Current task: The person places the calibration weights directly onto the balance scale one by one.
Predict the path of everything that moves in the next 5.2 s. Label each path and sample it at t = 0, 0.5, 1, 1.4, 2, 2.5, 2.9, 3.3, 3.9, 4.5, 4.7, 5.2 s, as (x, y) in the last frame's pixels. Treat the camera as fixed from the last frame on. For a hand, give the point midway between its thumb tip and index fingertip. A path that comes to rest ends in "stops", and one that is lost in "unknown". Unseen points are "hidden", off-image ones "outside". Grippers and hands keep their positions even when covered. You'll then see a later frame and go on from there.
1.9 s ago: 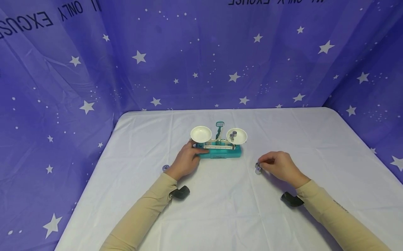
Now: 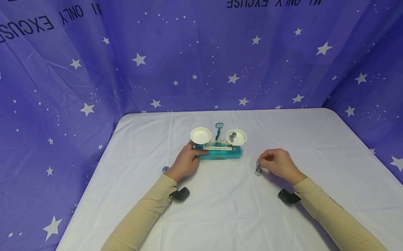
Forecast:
small silver calibration weight: (258, 165) (259, 163) (257, 160) (256, 152) (248, 140) (238, 135) (235, 136) stops
right hand: (260, 163) (260, 160) (257, 158) (256, 151) (248, 139) (238, 134) (235, 135) (235, 135) (234, 136) (234, 136) (236, 135) (255, 138)

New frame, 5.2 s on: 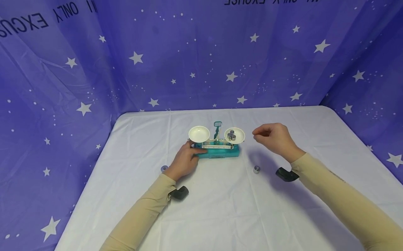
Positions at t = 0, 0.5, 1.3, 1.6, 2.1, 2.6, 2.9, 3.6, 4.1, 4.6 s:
right hand: (254, 137) (263, 150) (262, 165) (259, 169) (258, 169) (257, 170) (257, 170) (259, 169) (260, 166) (259, 162)

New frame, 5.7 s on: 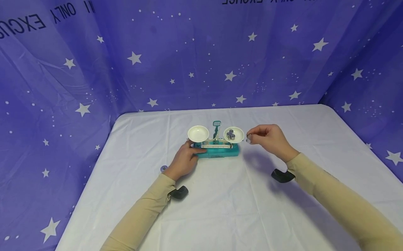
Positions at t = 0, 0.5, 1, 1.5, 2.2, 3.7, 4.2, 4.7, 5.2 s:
medium silver calibration weight: (249, 139) (242, 132) (239, 130) (237, 132) stops
right hand: (248, 137) (241, 129) (238, 128) (236, 129) (235, 130) (242, 129) (252, 134) (250, 140) (243, 148)

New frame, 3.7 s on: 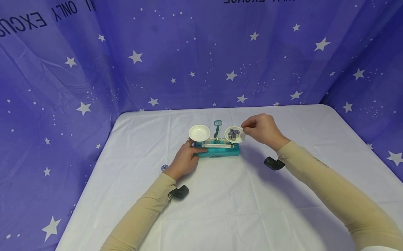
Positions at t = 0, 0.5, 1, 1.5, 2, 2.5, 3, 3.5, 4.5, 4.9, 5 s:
right hand: (243, 128) (253, 134) (251, 140) (245, 148) (240, 153) (236, 154) (233, 154) stops

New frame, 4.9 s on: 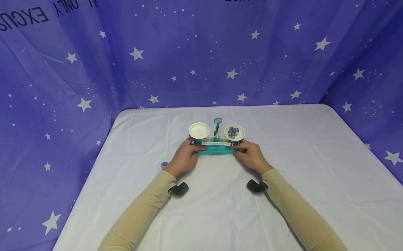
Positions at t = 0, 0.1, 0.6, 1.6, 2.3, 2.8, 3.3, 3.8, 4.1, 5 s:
large silver calibration weight: (164, 165) (164, 165) (164, 165) (164, 165) (166, 166) (163, 165) (161, 165) (163, 161) (166, 152) (184, 128)
left hand: (200, 151) (200, 150) (187, 155) (160, 164) (163, 165) (159, 163) (157, 163) (160, 156) (164, 148) (184, 123)

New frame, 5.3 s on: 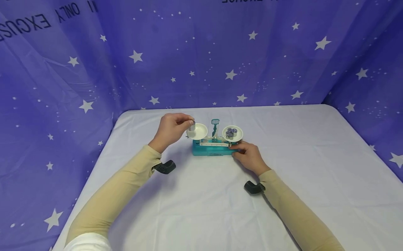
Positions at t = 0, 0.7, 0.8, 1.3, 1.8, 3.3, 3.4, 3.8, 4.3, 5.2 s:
large silver calibration weight: (192, 127) (200, 130) stops
left hand: (192, 122) (200, 125) (201, 126) (201, 127) (191, 123) (166, 162) (167, 162) (168, 163) (168, 162) (165, 159)

